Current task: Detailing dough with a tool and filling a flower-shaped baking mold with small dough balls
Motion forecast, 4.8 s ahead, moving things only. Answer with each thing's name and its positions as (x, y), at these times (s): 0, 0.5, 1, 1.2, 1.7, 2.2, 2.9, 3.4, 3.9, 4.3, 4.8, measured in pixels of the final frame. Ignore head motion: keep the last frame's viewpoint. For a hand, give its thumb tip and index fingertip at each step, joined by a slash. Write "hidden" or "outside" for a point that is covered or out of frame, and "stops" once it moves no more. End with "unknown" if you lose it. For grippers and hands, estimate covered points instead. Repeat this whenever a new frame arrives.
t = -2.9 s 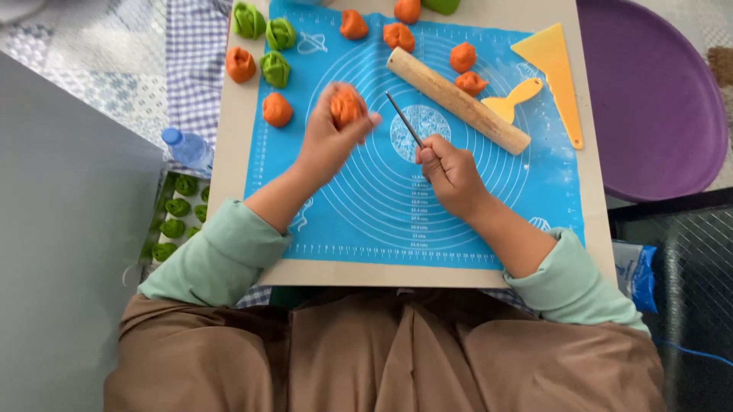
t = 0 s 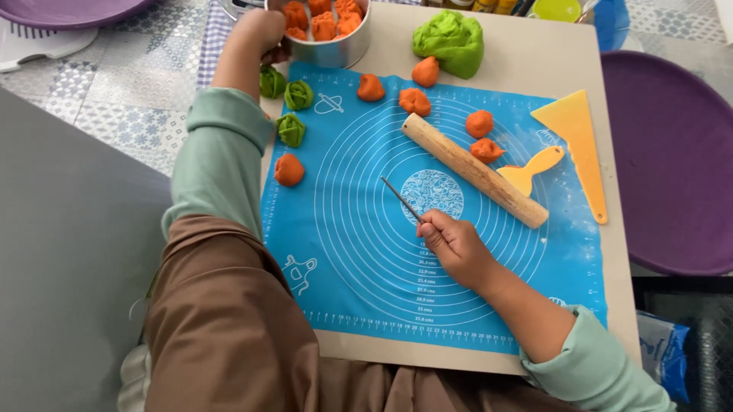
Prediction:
thin metal stick tool: (403, 201) (379, 230) (363, 249) (347, 254) (332, 260) (340, 276) (344, 317) (370, 348) (396, 355) (418, 362) (405, 364)
round metal pan of orange dough flowers: (324, 27) (242, 151) (159, 275) (149, 336) (225, 341) (238, 326) (218, 368) stops
flower-shaped metal baking mold: hidden hidden outside outside outside outside outside outside outside outside (110, 365)
right hand: (423, 227)/(418, 240) (424, 224)/(420, 232) (437, 199)/(440, 211) (430, 195)/(431, 210) (422, 199)/(425, 213) (416, 200)/(418, 214) (408, 204)/(407, 220) (403, 209)/(403, 222) (402, 212)/(403, 224) (403, 218)/(403, 227) (407, 217)/(406, 225)

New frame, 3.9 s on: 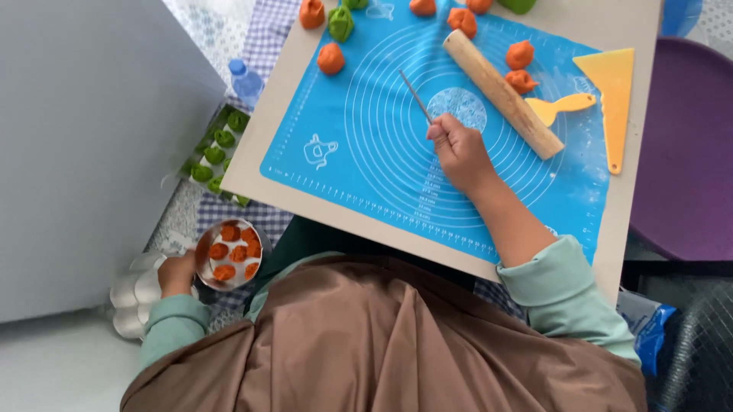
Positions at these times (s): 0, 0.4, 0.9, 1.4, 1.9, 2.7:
thin metal stick tool: (417, 98) (418, 103) (420, 103) (460, 86) (454, 107) (454, 107)
flower-shaped metal baking mold: (155, 291) (159, 293) (184, 117) (270, 98) (244, 80) (257, 61)
orange dough ball: (331, 58) (331, 58) (331, 58) (331, 58) (331, 60) (431, 60)
left hand: (198, 253)/(192, 273) (178, 256)/(176, 273) (191, 156)/(174, 166) (258, 165)/(262, 162) (259, 159)/(215, 130) (254, 152)/(221, 141)
right hand: (433, 125)/(430, 141) (432, 131)/(429, 144) (435, 131)/(433, 143) (471, 113)/(471, 91) (345, 87)/(332, 53) (436, 19)/(432, 43)

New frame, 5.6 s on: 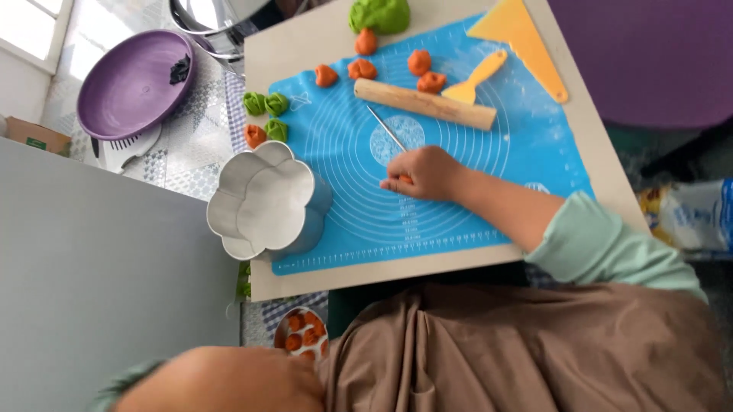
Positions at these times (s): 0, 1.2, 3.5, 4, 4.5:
orange dough ball: (405, 180) (424, 158) hidden (402, 161) hidden
left hand: outside (435, 368)/(428, 276) (474, 308)/(507, 263) (459, 295)/(487, 254) (465, 290)/(494, 250)
right hand: (383, 185)/(405, 185) (395, 165)/(410, 166) unknown

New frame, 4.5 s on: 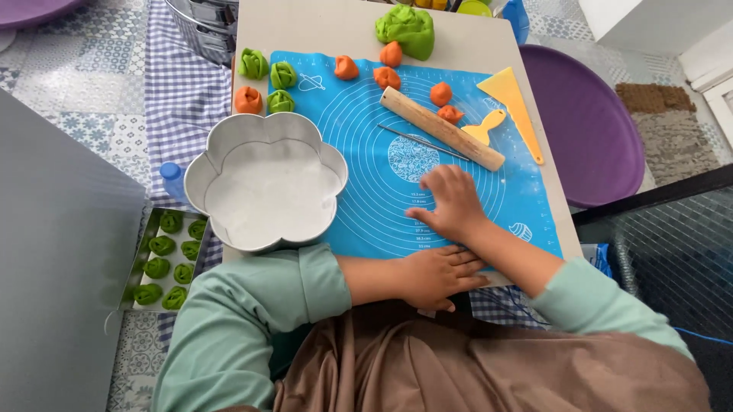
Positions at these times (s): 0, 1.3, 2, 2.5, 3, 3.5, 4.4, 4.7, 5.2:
orange dough ball: hidden (405, 173) (465, 215) hidden hidden hidden (408, 177) (403, 177) (447, 189)
left hand: (452, 311)/(488, 277) (446, 311)/(484, 277) (446, 299)/(484, 276) (433, 295)/(485, 279) (420, 301)/(469, 282) (441, 287)/(483, 278) stops
right hand: (406, 214)/(426, 188) (418, 197)/(415, 174) (447, 221)/(463, 212) (387, 171)/(392, 150) (348, 116)/(363, 93) (398, 171)/(418, 182) (370, 147)/(381, 113) (375, 149)/(377, 112) (445, 183)/(452, 182)

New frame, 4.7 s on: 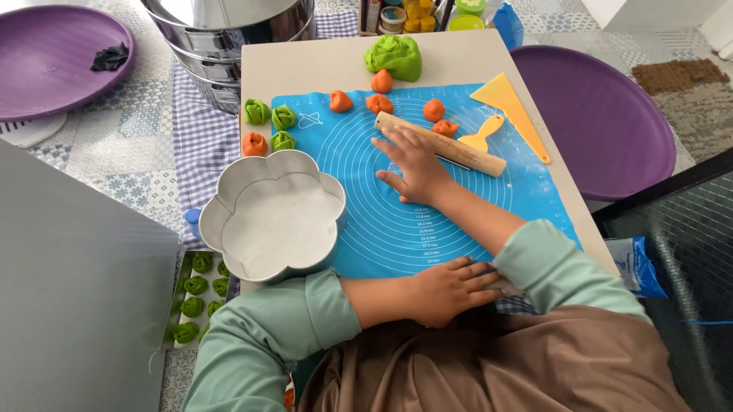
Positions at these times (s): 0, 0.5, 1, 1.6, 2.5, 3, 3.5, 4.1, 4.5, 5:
orange dough ball: (405, 198) (451, 204) (431, 193) (406, 181) (400, 182) (397, 182) (399, 180) (393, 186) (390, 191) (385, 196)
left hand: (457, 304)/(502, 290) (457, 302)/(502, 289) (461, 309)/(507, 289) (443, 323)/(500, 289) (460, 310)/(504, 290) (466, 302)/(499, 292) (462, 302)/(501, 291) (462, 302)/(505, 289) (467, 304)/(504, 291) (496, 339)/(497, 306)
right hand: (374, 174)/(372, 140) (448, 199)/(456, 196) (404, 227)/(423, 199) (376, 152)/(392, 150) (400, 229)/(413, 193) (361, 160)/(374, 132) (389, 178)/(408, 168) (424, 245)/(447, 227) (368, 207)/(386, 183) (346, 164)/(357, 151)

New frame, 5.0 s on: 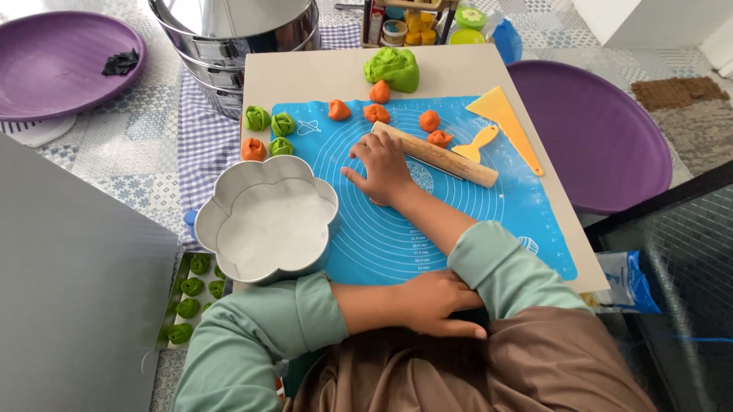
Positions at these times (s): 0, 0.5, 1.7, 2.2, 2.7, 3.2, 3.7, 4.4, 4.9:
orange dough ball: (379, 201) hidden hidden hidden hidden hidden hidden (399, 184) (389, 172)
left hand: (481, 346)/(485, 313) (469, 406)/(476, 396) (545, 315)/(556, 314) (537, 233)/(545, 240) (552, 292)/(562, 275) (581, 361)/(584, 333) (453, 276)/(457, 274) (390, 176)/(389, 167) (386, 173)/(384, 157)
right hand: (341, 169)/(353, 157) (343, 172)/(348, 159) (341, 170)/(347, 161) (343, 170)/(350, 171) (341, 176)/(347, 176) (344, 178)/(349, 175) (348, 187)/(366, 189) (406, 172)/(411, 163) (391, 181)/(383, 167)

